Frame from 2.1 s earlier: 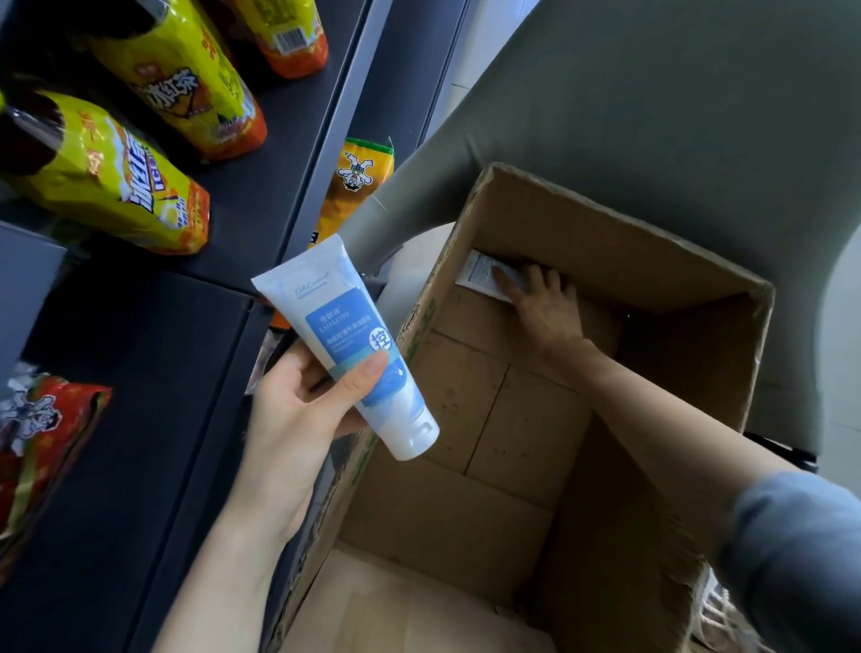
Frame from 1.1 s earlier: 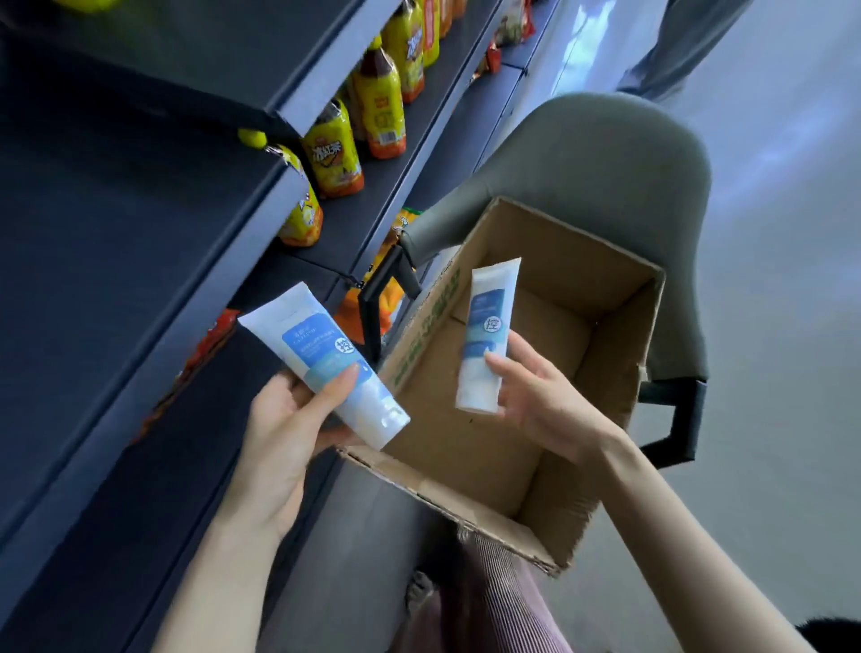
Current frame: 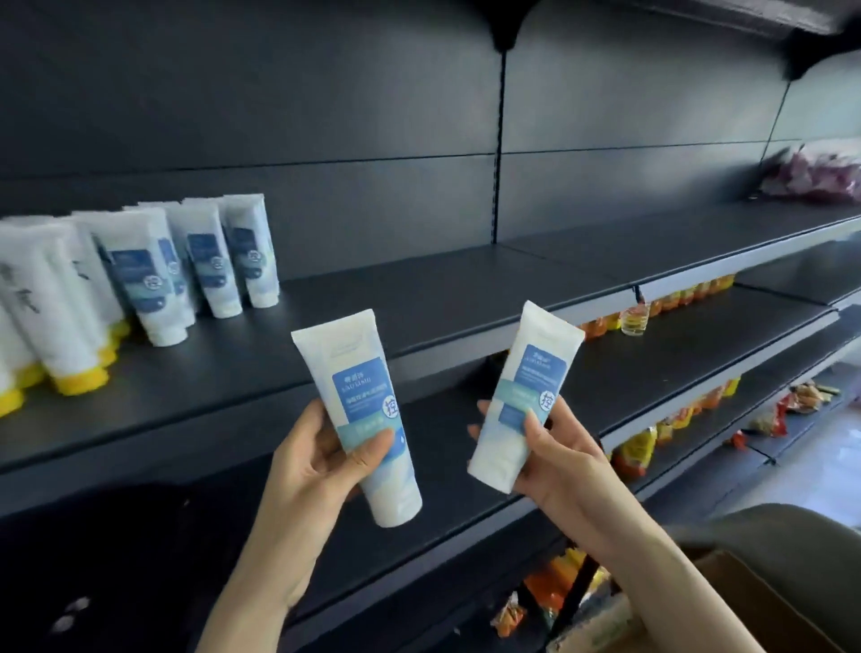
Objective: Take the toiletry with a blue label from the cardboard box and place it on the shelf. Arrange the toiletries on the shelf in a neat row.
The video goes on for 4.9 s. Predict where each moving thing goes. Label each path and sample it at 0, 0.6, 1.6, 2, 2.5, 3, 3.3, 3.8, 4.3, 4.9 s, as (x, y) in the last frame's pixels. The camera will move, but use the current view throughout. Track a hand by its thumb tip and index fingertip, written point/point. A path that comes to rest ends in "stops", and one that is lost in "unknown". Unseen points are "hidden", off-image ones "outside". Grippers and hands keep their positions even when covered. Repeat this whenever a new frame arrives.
white tube with blue label: (363, 417) (129, 364) outside outside (71, 258) (145, 270) (197, 261) (261, 253) (260, 261) (239, 266)
white tube with blue label: (525, 397) (383, 271) (236, 244) (223, 249) stops
left hand: (390, 446)/(383, 404) (180, 380)/(145, 326) outside outside (89, 289)/(77, 250) (157, 300)/(144, 258) (121, 322)/(102, 255) outside outside outside
right hand: (521, 419)/(505, 375) (378, 293)/(357, 261) (192, 283)/(207, 268) (232, 275)/(240, 257) (102, 339)/(112, 276) (139, 342)/(151, 282) (175, 320)/(194, 282) (242, 286)/(269, 260) (238, 293)/(275, 272) (177, 331)/(246, 273)

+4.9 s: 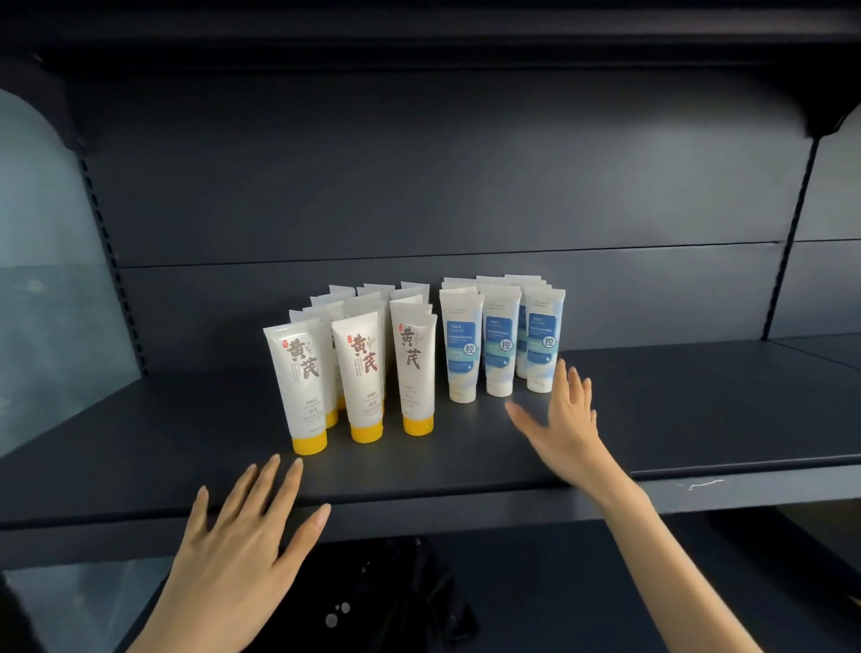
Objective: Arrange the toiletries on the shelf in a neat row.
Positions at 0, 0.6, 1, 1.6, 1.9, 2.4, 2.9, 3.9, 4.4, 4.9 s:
white tube with yellow cap: hidden hidden (415, 286) (415, 286) hidden hidden hidden (405, 284) (396, 277) (396, 277)
left hand: (320, 510)/(288, 442) (185, 289)/(177, 258) (279, 211)/(282, 199) (331, 272)/(337, 267) (341, 291)/(345, 287) (340, 289)/(336, 290) (341, 290)/(337, 290) (364, 281)/(366, 283) (347, 285)/(340, 288) (339, 298)/(333, 298)
right hand: (507, 400)/(560, 355) (447, 225)/(449, 206) (390, 169)/(389, 170) (372, 268)/(380, 271) (383, 292)/(388, 293) (385, 293)/(388, 293) (384, 289)/(387, 291) (423, 285)/(418, 288) (401, 262)/(403, 267) (379, 292)/(377, 296)

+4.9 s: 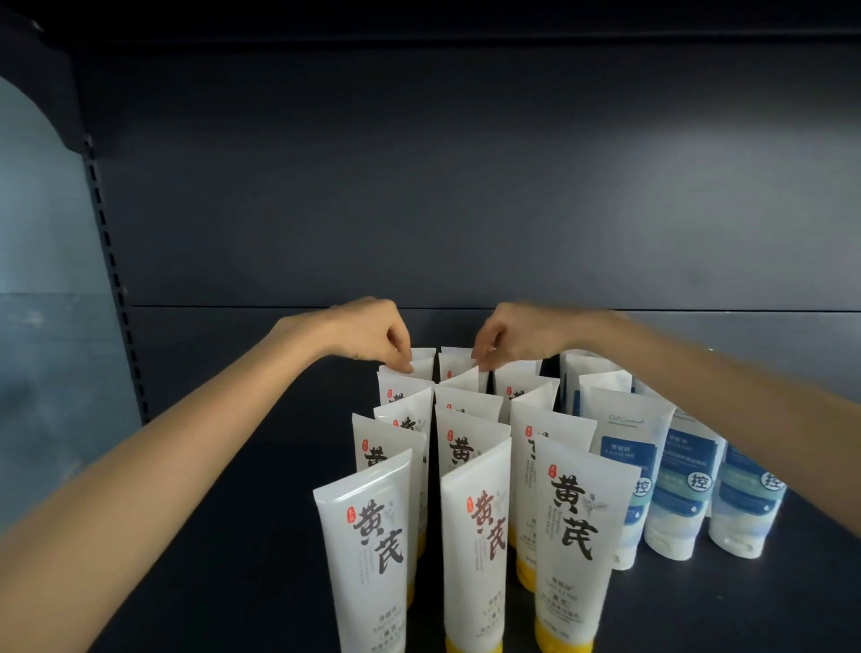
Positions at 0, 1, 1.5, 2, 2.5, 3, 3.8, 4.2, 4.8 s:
left hand: (415, 369)/(408, 371) (437, 362)/(436, 358) (453, 364)/(450, 365) (456, 361)/(452, 363) (446, 359)/(447, 358) (401, 381)/(401, 379) (402, 374)/(402, 374) (422, 379)/(415, 373) (452, 372)/(451, 373)
right hand: (473, 362)/(466, 365) (496, 351)/(501, 355) (518, 366)/(532, 362) (519, 367)/(536, 364) (512, 361)/(524, 358) (457, 378)/(460, 376) (462, 381)/(484, 379) (511, 378)/(521, 379) (528, 382)/(536, 381)

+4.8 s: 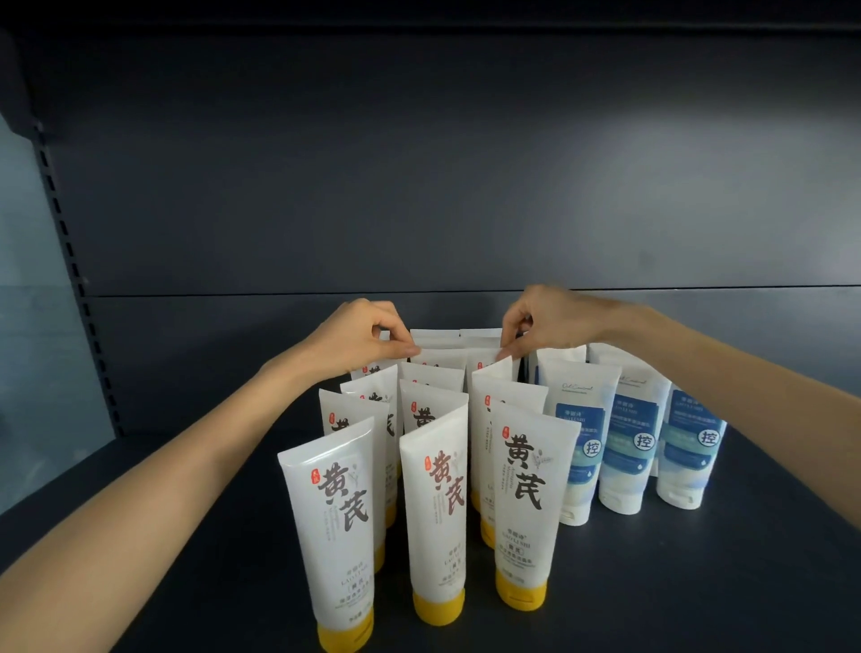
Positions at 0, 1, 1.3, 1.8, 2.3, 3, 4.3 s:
left hand: (420, 352)/(418, 352) (387, 344)/(370, 351) (376, 387)/(359, 387) (375, 369)/(367, 370) (373, 374)/(364, 375) (430, 371)/(422, 373) (358, 414)/(359, 408)
right hand: (491, 358)/(499, 358) (427, 366)/(434, 372) (426, 382)/(440, 379) (437, 369)/(462, 369) (442, 362)/(459, 366) (498, 372)/(522, 370) (423, 393)/(448, 399)

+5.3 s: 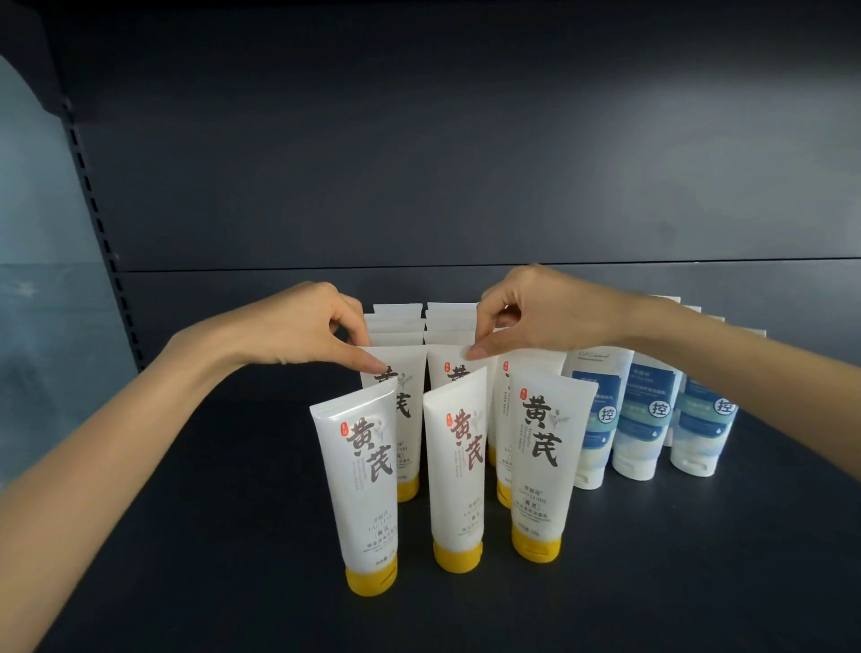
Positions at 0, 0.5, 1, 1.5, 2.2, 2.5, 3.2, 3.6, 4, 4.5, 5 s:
white tube with yellow cap: (362, 485) (362, 485) (362, 485) (362, 485) (362, 485) (358, 485) (382, 444) (382, 448) (382, 450) (376, 439) (376, 439)
white tube with yellow cap: (456, 470) (456, 470) (456, 470) (456, 470) (457, 470) (459, 470) (461, 445) stops
white tube with yellow cap: (545, 464) (545, 464) (545, 464) (545, 464) (545, 464) (545, 464) (545, 464) (545, 464) (545, 464) (551, 465) (535, 446)
left hand: (390, 370)/(373, 370) (391, 355)/(391, 351) (450, 350)/(445, 352) (448, 350)/(441, 351) (372, 374)/(370, 387) (347, 415)/(347, 412) (381, 373)/(377, 375) (379, 379)/(383, 379) (394, 370)/(402, 363) (448, 377)/(435, 379) (444, 377)/(435, 377)
right hand: (459, 351)/(483, 354) (467, 339)/(476, 336) (520, 362)/(537, 361) (519, 360)/(536, 357) (471, 385)/(454, 382) (464, 391)/(467, 388) (464, 370)/(486, 374) (459, 372)/(488, 376) (495, 386)/(474, 363) (567, 386)/(580, 382) (547, 373)/(563, 372)

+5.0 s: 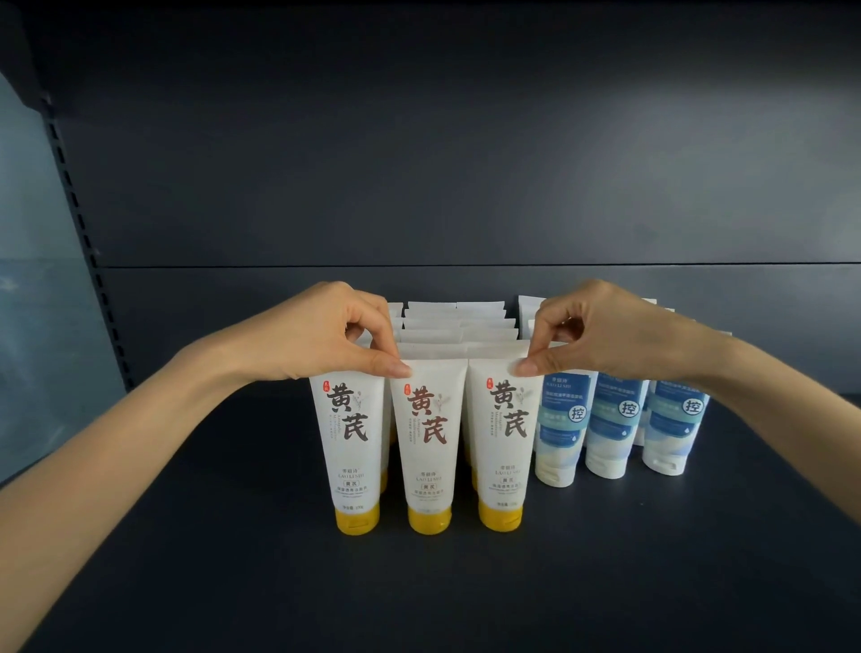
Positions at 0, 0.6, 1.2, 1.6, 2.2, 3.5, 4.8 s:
white tube with yellow cap: (429, 444) (422, 427) stops
left hand: (411, 374)/(404, 374) (430, 231)/(423, 254) (549, 272)/(546, 274) (540, 292)/(530, 299) (536, 298)/(516, 299) (528, 303)/(510, 301) (543, 314)/(531, 314)
right hand: (511, 371)/(530, 370) (571, 223)/(569, 229) (591, 284)/(587, 280) (594, 306)/(596, 304) (590, 303)/(591, 306) (636, 310)/(642, 311) (591, 306)/(593, 313)

